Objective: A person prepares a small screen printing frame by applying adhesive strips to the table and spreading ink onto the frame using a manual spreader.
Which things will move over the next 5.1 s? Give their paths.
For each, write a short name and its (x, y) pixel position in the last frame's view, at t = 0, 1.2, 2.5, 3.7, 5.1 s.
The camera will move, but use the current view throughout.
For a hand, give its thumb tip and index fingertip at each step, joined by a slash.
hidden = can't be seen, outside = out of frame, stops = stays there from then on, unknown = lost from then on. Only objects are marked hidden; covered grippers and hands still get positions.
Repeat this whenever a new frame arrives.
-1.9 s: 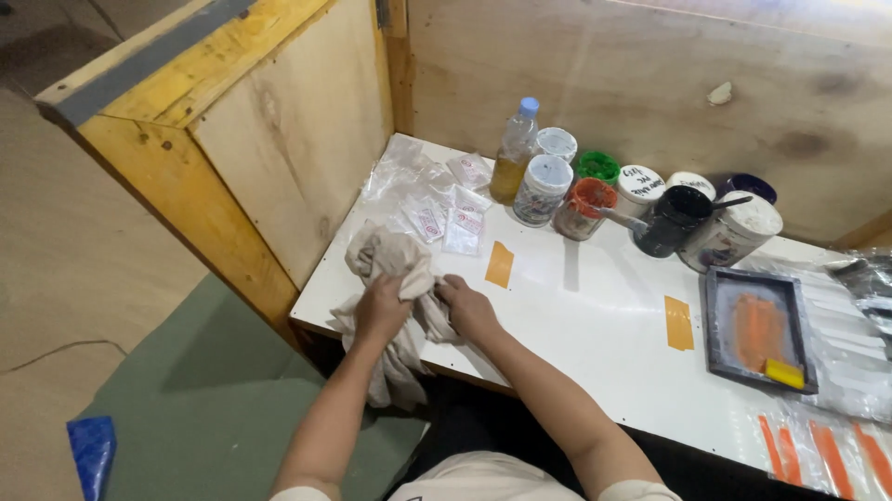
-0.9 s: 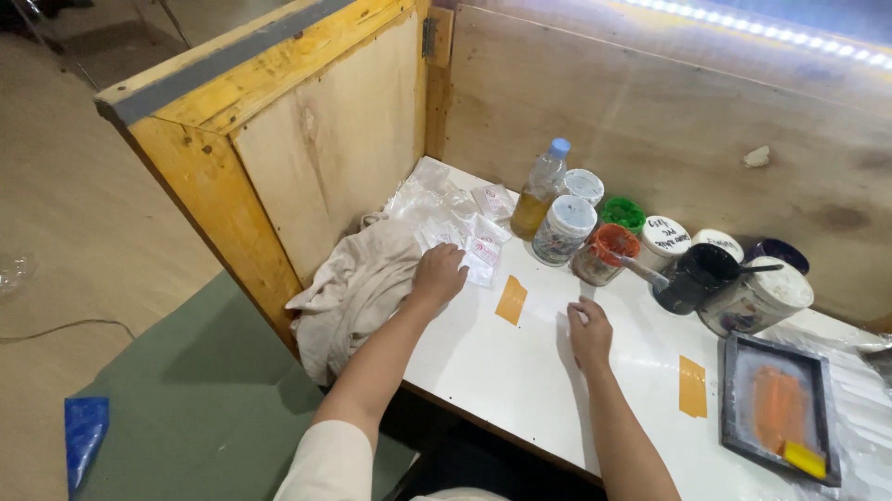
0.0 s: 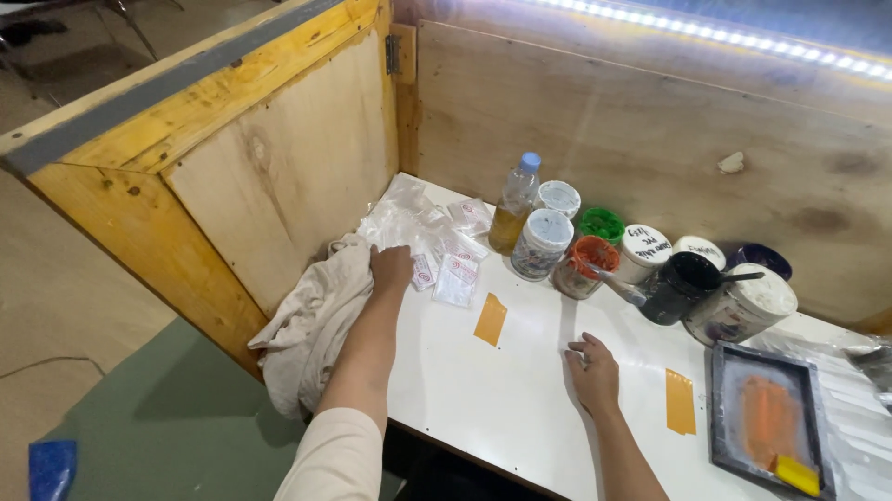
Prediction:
clear plastic sheet: hidden (638, 401) (645, 414) (627, 393) (639, 380)
left hand: (409, 259)/(409, 264) (530, 329)/(538, 328) (516, 308)/(490, 283) (504, 324)/(494, 300) (508, 325)/(494, 302)
right hand: (570, 352)/(569, 346) (625, 381)/(625, 364) (654, 388)/(649, 405) (661, 397)/(670, 375) (640, 383)/(648, 370)

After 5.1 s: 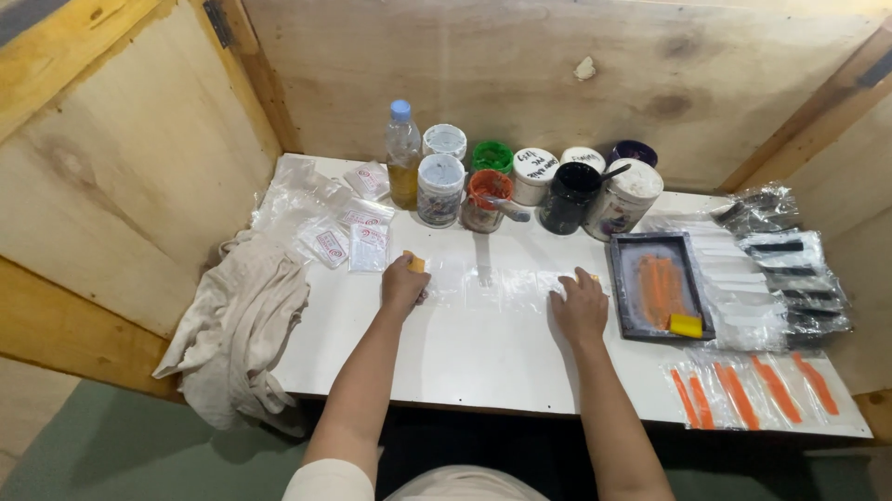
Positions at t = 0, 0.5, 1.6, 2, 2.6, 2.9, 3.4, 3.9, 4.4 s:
clear plastic sheet: (495, 288) (494, 302) (502, 309) stops
left hand: (427, 277)/(411, 260) (463, 287)/(460, 271) (465, 282)/(467, 263) (463, 279)/(459, 263) (418, 268)/(408, 251) (433, 281)/(431, 266) (419, 275)/(418, 258) (416, 282)/(405, 265) (398, 280)/(401, 268)
right hand: (556, 293)/(561, 280) (534, 296)/(554, 279) (468, 288)/(474, 266) (507, 285)/(532, 267) (533, 286)/(562, 268) (531, 289)/(557, 272) (538, 286)/(568, 264) (580, 304)/(589, 295) (658, 339)/(678, 339)

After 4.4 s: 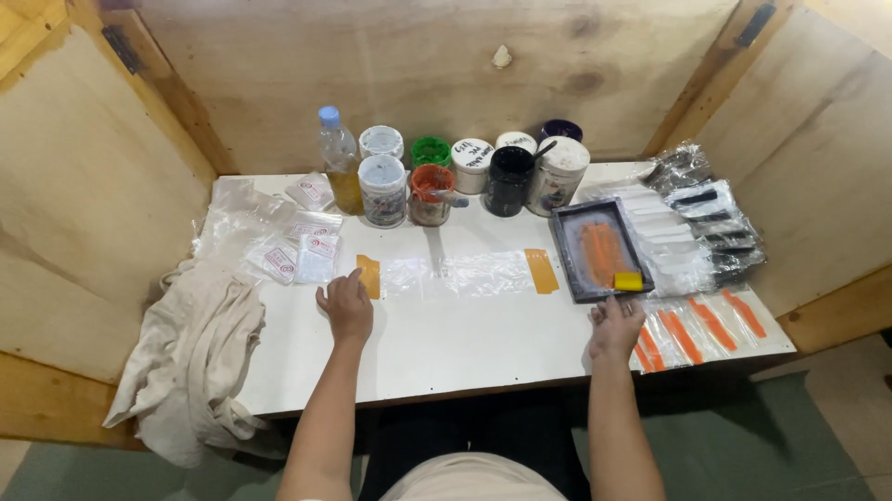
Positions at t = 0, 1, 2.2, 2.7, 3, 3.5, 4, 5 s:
small black screen printing frame: (601, 249) (587, 244) (400, 278) (399, 278) (399, 278) (398, 278) (398, 278) (357, 281)
yellow squeegee: (629, 281) (606, 277) (421, 309) (419, 307) (413, 307) (426, 294) (426, 304) (517, 254)
left hand: (358, 285)/(359, 273) (368, 283)/(365, 278) (377, 304)/(370, 301) (377, 304)/(372, 321) (376, 304)/(372, 316) (376, 304)/(371, 321) (376, 307)/(372, 312) (331, 307)/(326, 302)
right hand: (609, 297)/(626, 294) (613, 288)/(613, 293) (434, 318)/(435, 305) (412, 321)/(422, 305) (406, 324)/(422, 311) (427, 297)/(435, 289) (426, 312)/(432, 289) (524, 262)/(534, 253)

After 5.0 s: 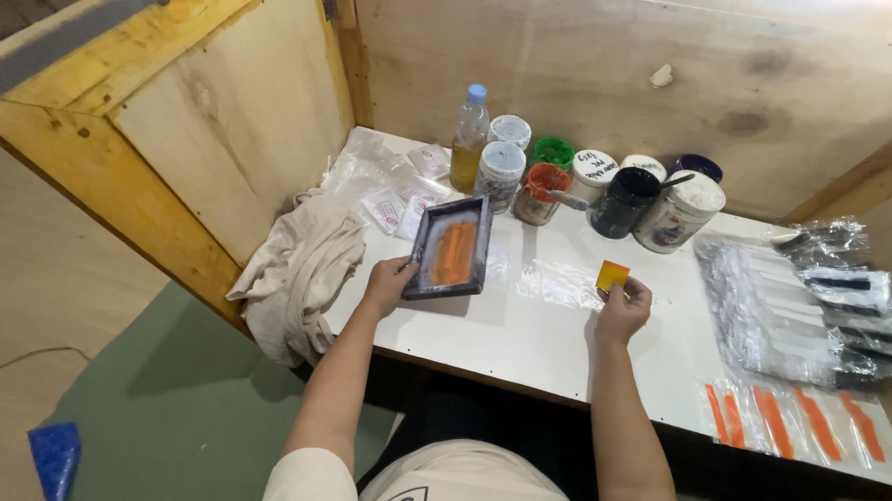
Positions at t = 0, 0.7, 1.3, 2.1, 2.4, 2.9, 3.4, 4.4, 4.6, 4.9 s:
small black screen printing frame: (450, 249) (450, 250) (471, 258) (475, 265) (468, 257) (469, 258) (469, 258) (468, 259) (464, 254) (458, 247)
left hand: (422, 264)/(418, 260) (417, 264)/(411, 254) (436, 261)/(432, 252) (443, 268)/(439, 256) (435, 263)/(429, 255) (437, 263)/(432, 255) (436, 264)/(432, 256) (435, 263)/(430, 256) (430, 261)/(424, 254) (424, 258)/(419, 249)

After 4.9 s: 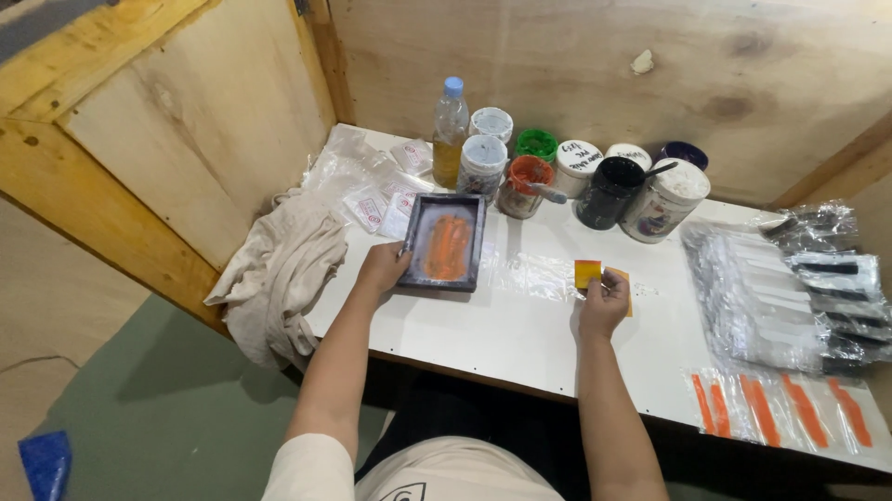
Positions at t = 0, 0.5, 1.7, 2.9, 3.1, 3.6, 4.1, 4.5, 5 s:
small black screen printing frame: (442, 242) (417, 243) (464, 260) stops
yellow squeegee: (587, 274) (587, 274) (587, 272) (538, 259) (510, 253) (487, 257) (486, 256) (487, 255) (542, 254)
left hand: (408, 254)/(403, 246) (381, 255)/(378, 249) (429, 267)/(426, 258) (418, 253)/(412, 242) (428, 263)/(423, 245) (436, 283)/(441, 241) (434, 285)/(442, 238) (422, 299)/(439, 237) (424, 299)/(439, 238)
right hand: (594, 278)/(604, 272) (594, 277)/(606, 273) (593, 276)/(603, 273) (550, 259)/(557, 252) (522, 251)/(528, 245) (500, 257)/(502, 252) (498, 258)/(501, 254) (501, 254)/(503, 250) (555, 255)/(561, 253)

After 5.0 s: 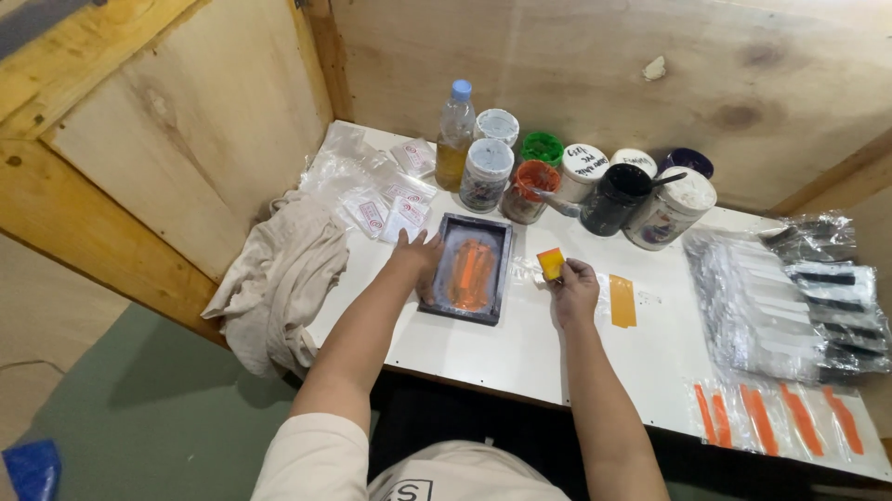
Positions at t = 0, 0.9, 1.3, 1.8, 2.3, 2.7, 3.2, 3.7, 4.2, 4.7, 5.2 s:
yellow squeegee: (551, 263) (496, 284) (469, 299) (472, 306) stops
metal ink spatula: (557, 202) (557, 202) (557, 202) (557, 202) (566, 192) (593, 189) (577, 188) (595, 188) (621, 196) (621, 217) (594, 234)
right hand: (563, 262)/(568, 260) (507, 272)/(509, 268) (472, 304)/(480, 300) (506, 277)/(516, 266) (560, 193)/(573, 189) (580, 181)/(591, 182) (565, 186)/(578, 182) (608, 180)/(613, 188) (660, 192)/(658, 203) (663, 224)/(659, 233) (637, 243)/(635, 250)

